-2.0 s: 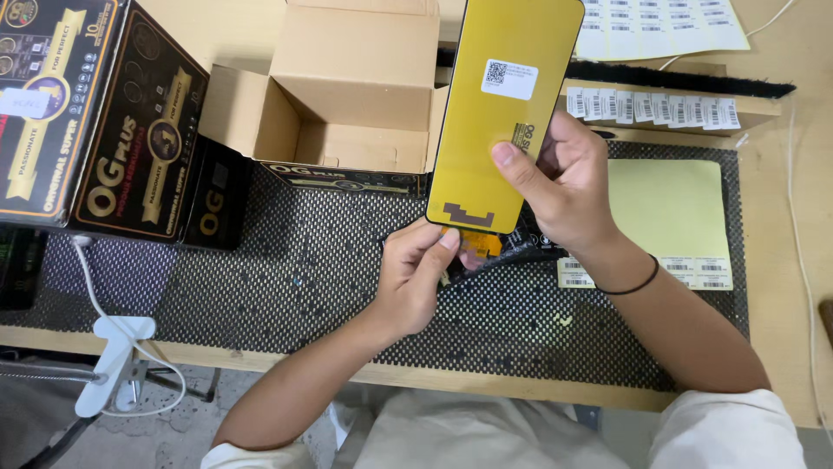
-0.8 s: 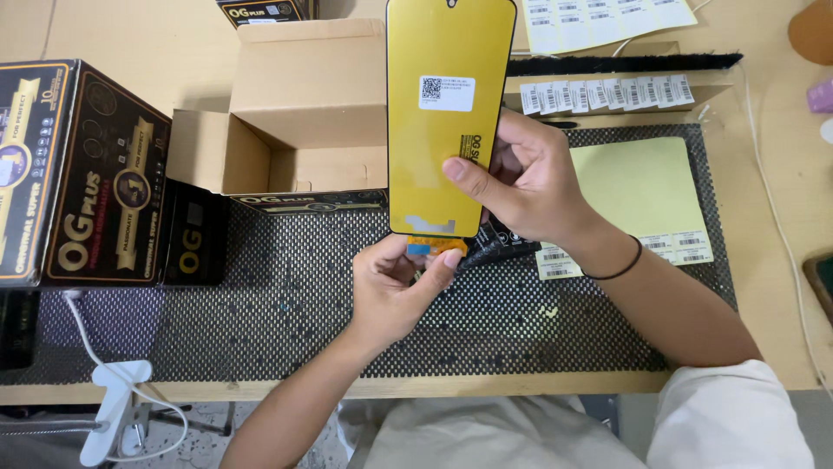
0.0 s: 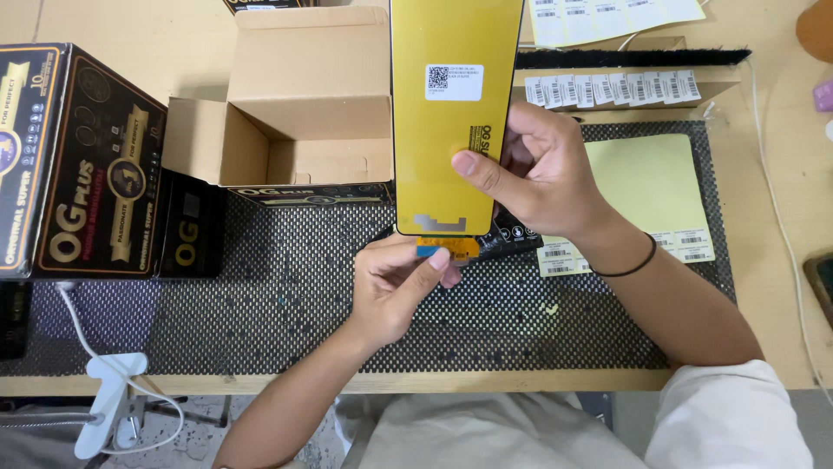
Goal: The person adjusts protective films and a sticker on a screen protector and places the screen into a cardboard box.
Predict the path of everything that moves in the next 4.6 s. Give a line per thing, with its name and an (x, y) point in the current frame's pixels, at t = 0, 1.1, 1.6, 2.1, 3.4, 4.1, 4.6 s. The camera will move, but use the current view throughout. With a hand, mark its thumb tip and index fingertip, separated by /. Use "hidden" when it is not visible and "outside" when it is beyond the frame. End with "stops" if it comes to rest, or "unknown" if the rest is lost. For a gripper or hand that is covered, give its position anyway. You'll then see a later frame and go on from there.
phone screen with yellow back and black front: (452, 104) (433, 175) (432, 178) (439, 181) (428, 162) (409, 155) (414, 162)
left hand: (444, 256)/(459, 254) (455, 310)/(459, 302) (451, 317)/(460, 307) (449, 326)/(458, 311) (438, 322)/(434, 267) (409, 218)/(410, 192) (399, 217)/(375, 156)
right hand: (457, 152)/(455, 136) (450, 234)/(441, 211) (451, 241)/(443, 225) (454, 248)/(451, 228) (462, 187)/(428, 179) (433, 186)/(413, 182) (448, 187)/(428, 188)

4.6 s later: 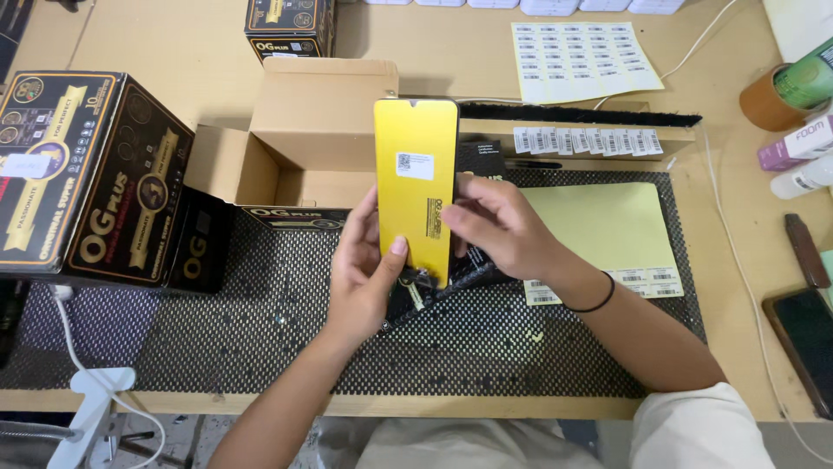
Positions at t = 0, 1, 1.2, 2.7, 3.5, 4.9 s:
phone screen with yellow back and black front: (415, 191) (474, 196) (474, 211) (397, 167) (397, 158) (409, 161)
clear OG Plus printed protective film: hidden (474, 196) (474, 211) (459, 219) (494, 211) (484, 242)
left hand: (399, 239)/(380, 186) (406, 244)/(464, 249) (472, 291)/(464, 247) (420, 249)/(399, 212) (409, 257)/(376, 198) (418, 254)/(386, 208)
right hand: (445, 214)/(426, 215) (514, 126)/(524, 113) (500, 134)/(509, 121) (542, 191)/(541, 185) (589, 133)/(570, 138) (578, 202)/(583, 191)

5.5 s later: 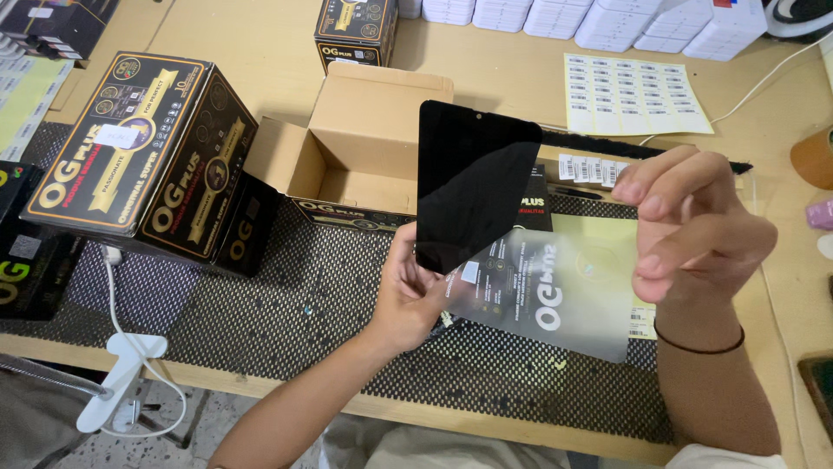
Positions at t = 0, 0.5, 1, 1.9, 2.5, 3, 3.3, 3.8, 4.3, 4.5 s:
clear OG Plus printed protective film: (534, 287) (533, 286) (533, 284) (536, 272) (541, 266) (536, 261) stops
right hand: (648, 284)/(642, 269) (647, 287)/(640, 271) (647, 284)/(640, 268) (647, 256)/(641, 242) (652, 245)/(645, 232) (644, 245)/(642, 233) (647, 245)/(642, 231) (643, 244)/(639, 231) stops

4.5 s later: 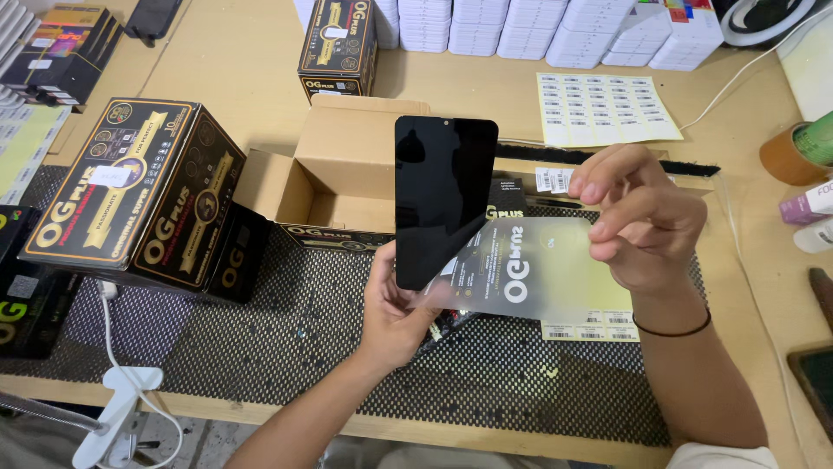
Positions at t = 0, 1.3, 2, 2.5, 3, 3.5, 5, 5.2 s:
phone screen with yellow back and black front: (441, 202) (415, 181) (402, 186) (420, 191) (414, 191) (415, 189) (471, 217) (470, 218)
clear OG Plus printed protective film: (505, 267) (406, 313) (401, 343) (517, 282) (496, 281) (388, 324) (475, 216) (475, 218)
left hand: (449, 291)/(422, 244) (428, 275)/(410, 226) (382, 231)/(447, 233) (438, 283)/(407, 237) (440, 283)/(404, 236) (400, 231)/(453, 233) (462, 290)/(452, 250) (461, 290)/(451, 249)
right hand: (598, 248)/(596, 236) (417, 410)/(390, 404) (416, 446)/(387, 443) (599, 233)/(610, 235) (590, 262)/(590, 254) (362, 432)/(325, 413) (502, 134)/(505, 137) (505, 120)/(501, 126)

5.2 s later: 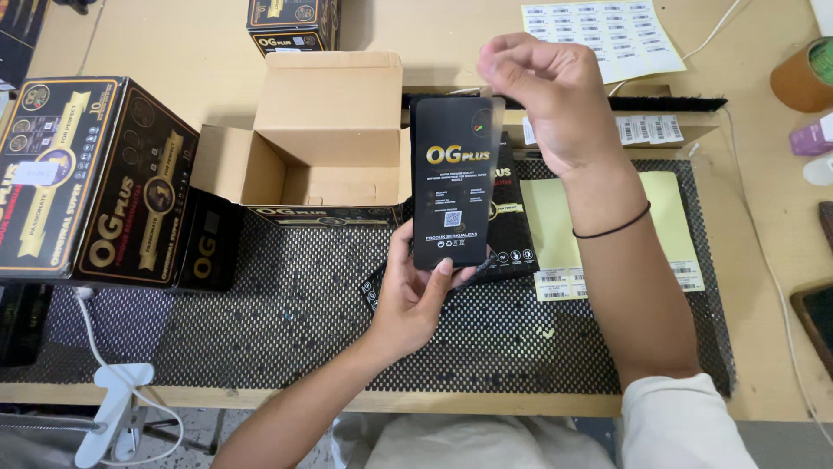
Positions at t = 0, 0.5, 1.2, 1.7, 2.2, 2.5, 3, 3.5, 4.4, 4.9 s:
phone screen with yellow back and black front: (452, 182) (419, 172) (396, 163) (440, 183) (459, 187) (452, 183) (445, 186) (447, 217) (444, 233) (444, 235)
clear OG Plus printed protective film: (456, 182) (420, 172) (396, 163) (440, 183) (459, 187) (452, 183) (445, 186) (447, 217) (444, 233) (444, 235)
left hand: (447, 263)/(434, 218) (423, 253)/(407, 211) (408, 245)/(370, 186) (437, 267)/(414, 202) (448, 271)/(432, 207) (437, 269)/(424, 213) (436, 267)/(422, 218) (444, 246)/(444, 248) (438, 237)/(449, 256) (408, 235)/(429, 266)
right hand: (481, 65)/(478, 72) (490, 123)/(488, 134) (480, 205)/(421, 212) (513, 132)/(454, 109) (534, 113)/(485, 90) (512, 106)/(489, 69) (497, 125)/(482, 74) (453, 170)/(448, 181) (458, 191)/(454, 202) (457, 184)/(456, 193)

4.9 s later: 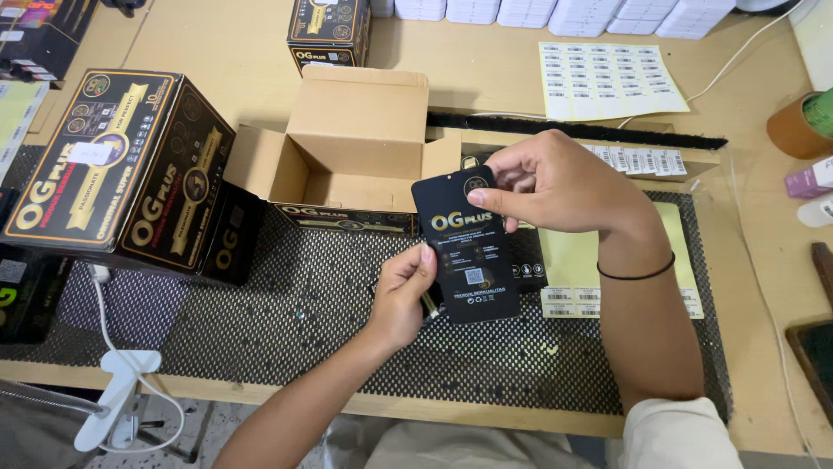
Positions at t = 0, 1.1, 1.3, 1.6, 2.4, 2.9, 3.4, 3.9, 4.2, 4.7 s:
phone screen with yellow back and black front: (466, 245) (456, 237) (421, 208) (399, 195) (450, 229) (461, 221) (462, 220) (460, 220) (441, 209) (451, 212)
clear OG Plus printed protective film: (466, 245) (456, 237) (421, 208) (399, 195) (450, 229) (462, 221) (463, 220) (462, 221) (446, 222) (461, 237)
left hand: (431, 243)/(449, 274) (449, 249)/(451, 271) (408, 231)/(421, 247) (393, 221)/(405, 232) (438, 248)/(444, 250) (457, 261)/(444, 230) (460, 264)/(444, 228) (457, 256)/(443, 226) (446, 248)/(426, 228) (452, 259)/(434, 225)
right hand: (483, 198)/(481, 206) (470, 190)/(464, 194) (452, 190)/(446, 162) (444, 230)/(462, 223) (486, 165)/(470, 150) (497, 152)/(482, 150) (495, 148)/(502, 137) (491, 172)/(494, 169) (474, 241)/(493, 234) (508, 207)/(532, 207)

